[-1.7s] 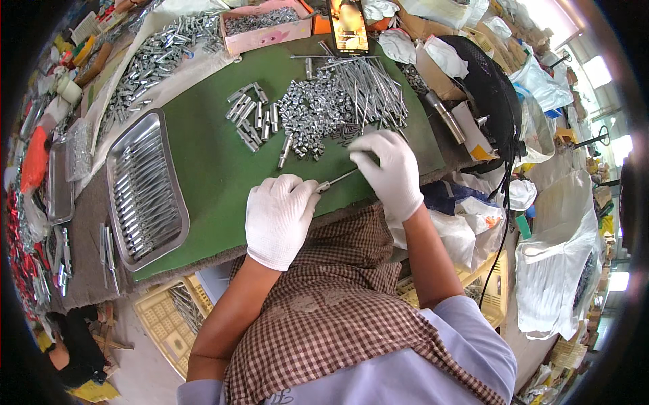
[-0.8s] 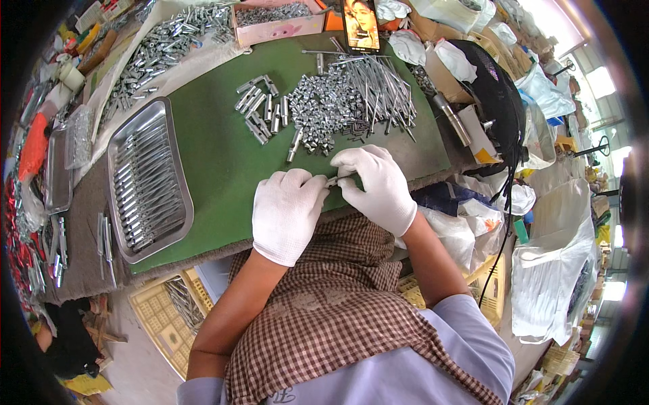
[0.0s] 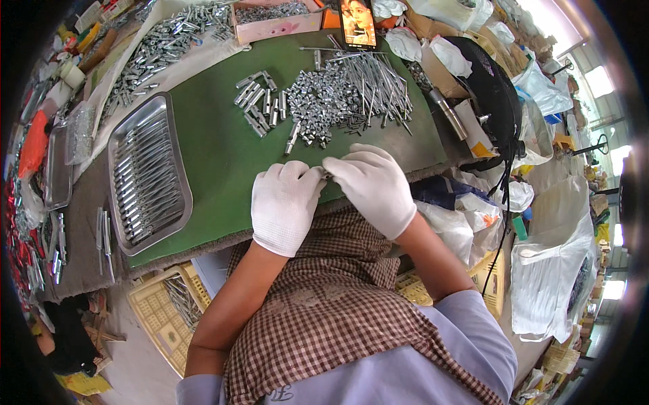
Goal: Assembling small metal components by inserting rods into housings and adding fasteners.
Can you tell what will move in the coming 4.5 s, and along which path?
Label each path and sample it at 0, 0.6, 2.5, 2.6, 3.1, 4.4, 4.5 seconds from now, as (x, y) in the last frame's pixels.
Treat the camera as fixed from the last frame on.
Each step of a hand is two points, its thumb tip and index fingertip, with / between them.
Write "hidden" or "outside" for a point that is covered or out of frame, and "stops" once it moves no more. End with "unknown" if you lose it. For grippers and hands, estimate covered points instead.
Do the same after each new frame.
small metal hammer: (447, 114) (403, 144) (447, 122) stops
white and pink rag: (450, 57) (450, 57) (367, 125) (291, 196) (410, 157) (469, 45) (454, 53)
left hand: (318, 184)/(316, 175) (319, 183)/(320, 174) (119, 155)/(122, 149) (124, 150)/(127, 139) (173, 151)/(178, 132) (294, 159)/(293, 132) (289, 157)/(288, 133)
right hand: (338, 177)/(337, 169) (393, 163)/(408, 120) (385, 140)/(372, 125) (298, 212)/(301, 209) (415, 162)/(412, 157) (465, 59)/(470, 44) (447, 63)/(450, 57)

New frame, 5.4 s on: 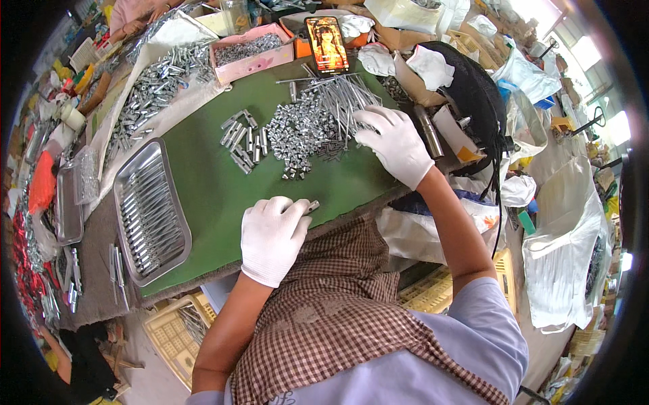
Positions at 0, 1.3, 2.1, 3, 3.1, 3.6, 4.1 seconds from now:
thin metal rod: hidden (329, 194) (332, 191) (337, 188) (338, 187) (341, 186) (203, 169)
left hand: (302, 220)/(305, 207) (307, 214)/(303, 208) (307, 214)/(303, 209) (306, 214)/(303, 208) (306, 214)/(303, 208) (318, 211)/(315, 201) (178, 195)/(174, 190)
right hand: (369, 142)/(359, 138) (339, 182)/(337, 178) (336, 160)/(331, 155) (325, 208)/(317, 198) (325, 215)/(316, 197) (388, 148)/(386, 136) (367, 146)/(356, 143)

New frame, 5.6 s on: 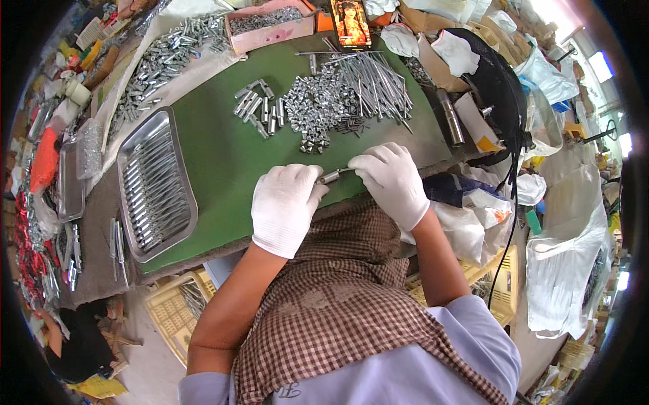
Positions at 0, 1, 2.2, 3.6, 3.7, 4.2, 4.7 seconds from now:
small metal hammer: (450, 117) (450, 117) (450, 117) (450, 117) (450, 117) (451, 114) (362, 192)
thin metal rod: (348, 169) (344, 172) (348, 170) (354, 163) (360, 160) (363, 161) (369, 161)
left hand: (320, 191)/(317, 177) (322, 189)/(321, 181) (324, 188)/(323, 179) (324, 186)/(324, 175) (326, 188)/(325, 175) (329, 186)/(328, 179) (332, 192)/(331, 183)
right hand: (362, 172)/(353, 166) (355, 169)/(353, 165) (353, 159)/(350, 157) (385, 167)/(368, 142) (388, 152)/(375, 131) (450, 122)/(463, 104) (371, 220)/(374, 173)

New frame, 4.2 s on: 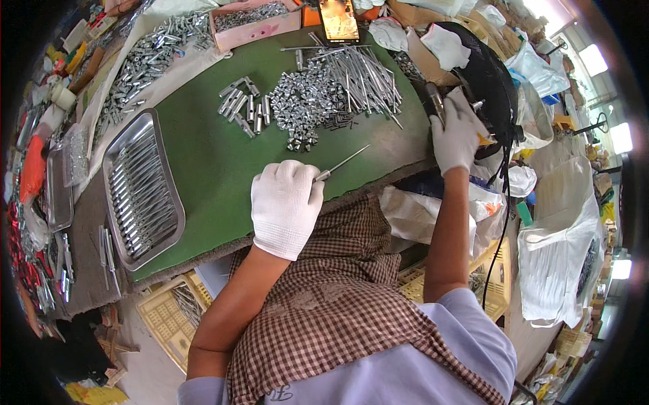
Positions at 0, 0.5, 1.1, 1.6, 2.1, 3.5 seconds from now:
small metal hammer: (438, 107) (350, 189) (430, 113) (440, 115) (450, 118) (450, 118)
left hand: (316, 184)/(314, 177) (319, 190)/(318, 181) (325, 186)/(327, 175) (122, 160)/(119, 155) (117, 164)/(119, 160) (301, 188)/(301, 180)
right hand: (437, 116)/(450, 97) (360, 216)/(362, 170) (419, 123)/(432, 107) (420, 105)/(427, 100) (375, 133)/(379, 119) (345, 169)/(341, 163)

